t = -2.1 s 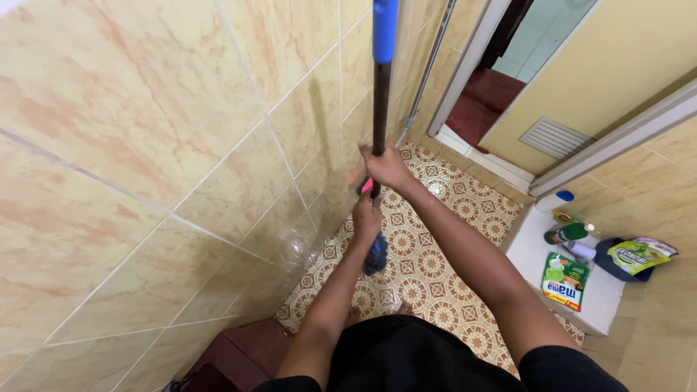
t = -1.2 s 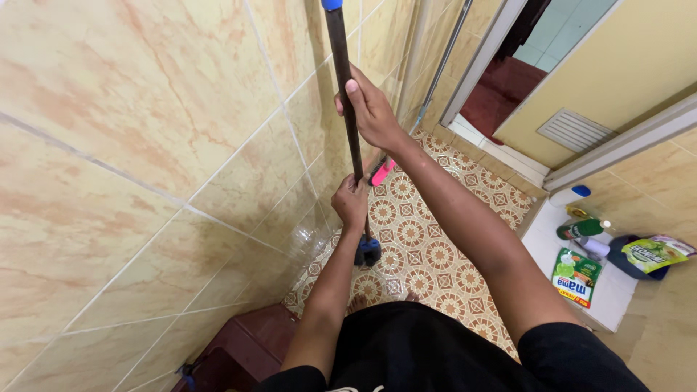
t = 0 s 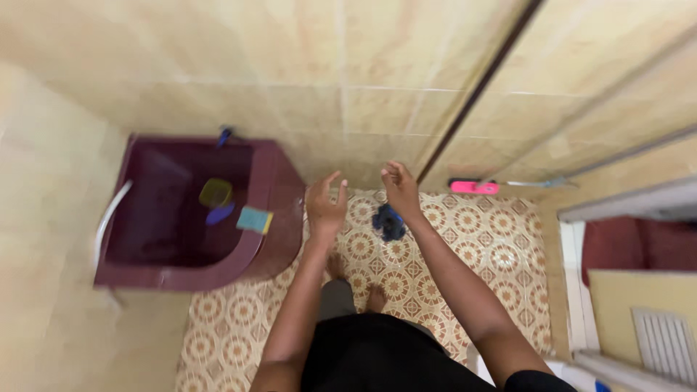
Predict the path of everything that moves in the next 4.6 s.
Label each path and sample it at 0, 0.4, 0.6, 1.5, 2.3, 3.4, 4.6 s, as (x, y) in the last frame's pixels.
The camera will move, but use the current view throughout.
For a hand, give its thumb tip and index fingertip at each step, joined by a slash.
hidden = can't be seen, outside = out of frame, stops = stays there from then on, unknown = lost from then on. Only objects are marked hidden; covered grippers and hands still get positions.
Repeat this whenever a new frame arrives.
yellow plastic water scoop: (216, 193) (216, 193) (216, 193) (216, 193) (230, 152) (192, 154) (123, 369)
left hand: (343, 183)/(336, 173) (245, 236)/(236, 231) (205, 256)/(197, 253) (213, 194)/(210, 197) (249, 176)/(249, 177) (214, 173)/(231, 186) (186, 364)/(194, 356)
right hand: (386, 171)/(390, 160) (294, 207)/(298, 193) (271, 218)/(275, 204) (233, 182)/(245, 170) (262, 170)/(263, 174) (250, 173)/(248, 180) (183, 328)/(193, 328)

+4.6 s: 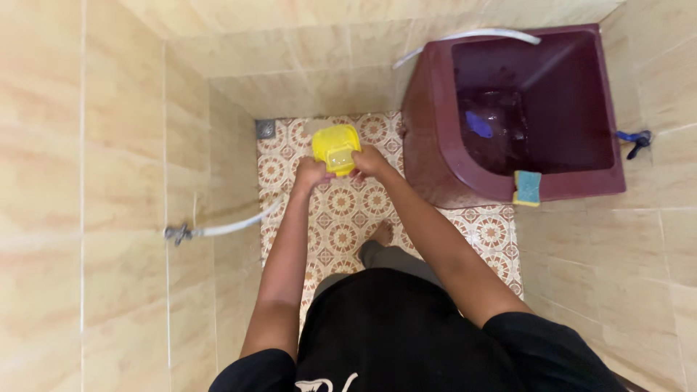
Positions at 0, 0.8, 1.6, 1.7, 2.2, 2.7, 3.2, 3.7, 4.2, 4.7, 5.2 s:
yellow plastic water scoop: (337, 148) (324, 230) (436, 287) (452, 296) (450, 289) (368, 289) (299, 294) (289, 263) (288, 184) (314, 140) (416, 102)
left hand: (323, 165)/(330, 168) (308, 236)/(310, 233) (426, 289)/(425, 282) (448, 305)/(437, 294) (443, 313)/(432, 301) (365, 304)/(364, 303) (305, 317)/(297, 315) (287, 283)/(271, 269) (286, 192)/(262, 181) (304, 154)/(305, 155) (397, 112)/(397, 107)
right hand: (356, 154)/(355, 160) (337, 223)/(332, 231) (453, 286)/(441, 292) (471, 293)/(457, 306) (466, 295)/(460, 291) (369, 280)/(382, 292) (311, 288)/(319, 265) (301, 268)/(305, 261) (304, 183)/(306, 191) (324, 158)/(329, 149) (435, 110)/(435, 105)

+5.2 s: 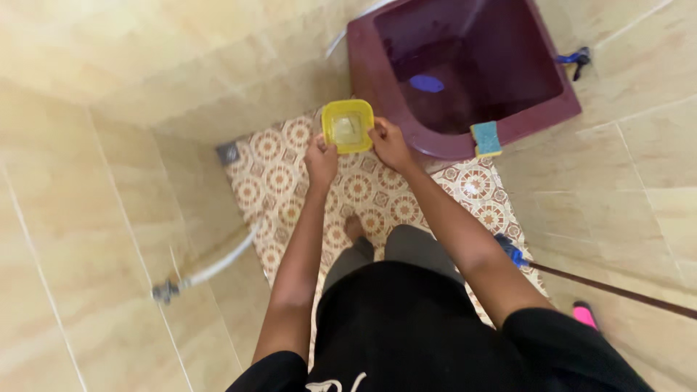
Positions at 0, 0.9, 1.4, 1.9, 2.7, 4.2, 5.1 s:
yellow plastic water scoop: (347, 125) (460, 69) (462, 51) (448, 92) (457, 65) (454, 378) outside
left hand: (330, 144)/(329, 138) (443, 62)/(444, 55) (447, 53)/(450, 42) (453, 61)/(446, 48) (460, 50)/(448, 49) (452, 363)/(464, 364) outside
right hand: (369, 130)/(367, 122) (476, 82)/(471, 75) (462, 77)/(477, 71) (450, 95)/(460, 94) (460, 85)/(450, 82) (437, 385)/(443, 383) outside

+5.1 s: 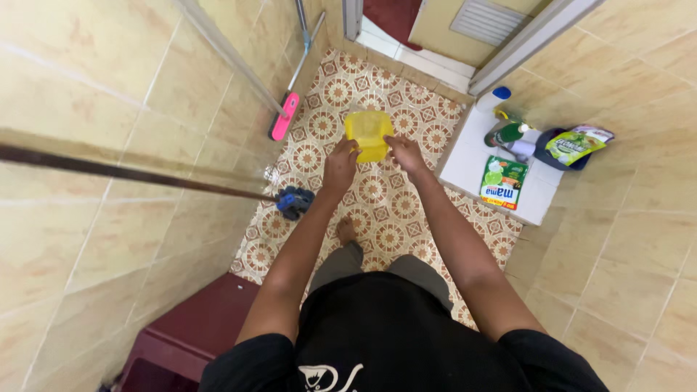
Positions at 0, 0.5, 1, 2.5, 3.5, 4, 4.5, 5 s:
yellow plastic water scoop: (368, 134) (389, 105) (403, 61) (385, 173) (306, 248) (201, 349) outside (120, 389)
left hand: (358, 152)/(355, 145) (370, 137)/(360, 113) (378, 137)/(360, 119) (384, 242)/(364, 227) (321, 307)/(296, 300) (235, 391)/(208, 391) outside outside
right hand: (386, 137)/(387, 143) (398, 105)/(400, 114) (409, 56)/(417, 60) (391, 186)/(419, 165) (307, 277)/(318, 238) outside/(199, 368) outside (139, 391)/(143, 363)

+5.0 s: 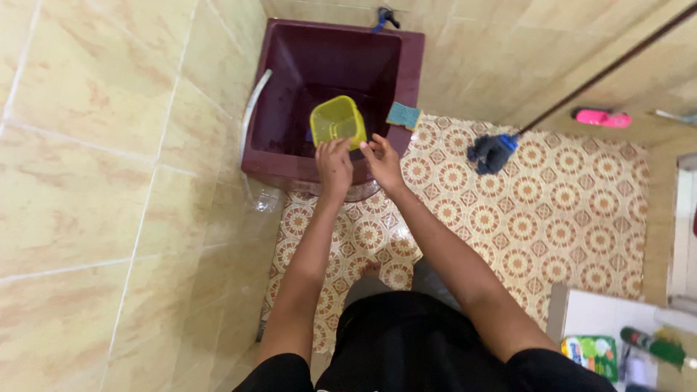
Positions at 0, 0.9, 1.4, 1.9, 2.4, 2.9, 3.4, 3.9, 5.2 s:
yellow plastic water scoop: (338, 122) (323, 47) (375, 204) stops
pink floor brush with long white handle: (603, 118) (603, 118) (603, 118) (603, 118) (603, 118) (603, 118) (638, 39) (585, 70) (390, 275)
left hand: (345, 147)/(350, 138) (337, 88)/(336, 80) (390, 86)/(385, 75) (493, 113)/(497, 96) (601, 85)/(605, 69) outside outside outside (478, 391)/(478, 377)
right hand: (363, 146)/(373, 136) (347, 85)/(348, 93) (402, 87)/(412, 87) (506, 129)/(511, 131) (601, 143)/(605, 143) (645, 79)/(665, 76) (662, 57)/(666, 53) (635, 91)/(635, 81) (410, 301)/(410, 290)

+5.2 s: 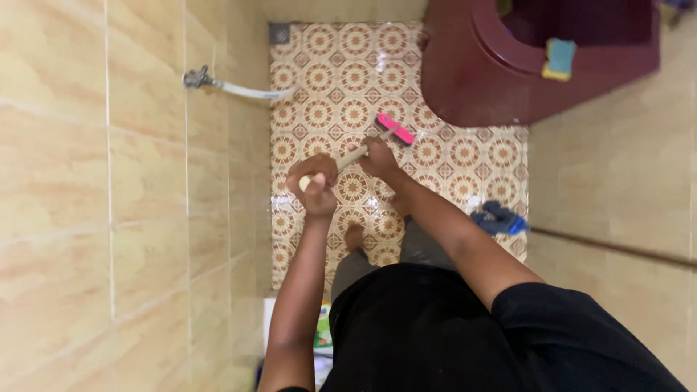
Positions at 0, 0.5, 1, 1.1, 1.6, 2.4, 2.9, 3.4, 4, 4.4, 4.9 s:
pink floor brush with long white handle: (354, 156) (383, 154) (393, 190) (375, 220) (392, 195) (390, 216) (377, 190) (336, 185) (308, 195) (318, 174) (304, 176)
left hand: (322, 174)/(327, 184) (373, 181)/(385, 188) (400, 250)/(401, 243) (372, 290)/(378, 284) (433, 257)/(439, 264) (389, 288)/(401, 292) (374, 239)/(380, 239) (311, 231)/(332, 238) (262, 248)/(284, 246) (275, 217)/(299, 223) (259, 218)/(277, 222)
right hand: (352, 153)/(362, 152) (376, 152)/(376, 144) (395, 206)/(387, 193) (379, 239)/(372, 224) (397, 201)/(385, 192) (390, 228)/(378, 215) (378, 197)/(363, 188) (337, 183)/(331, 177) (313, 187)/(310, 181) (317, 176)/(306, 166) (303, 176)/(289, 159)

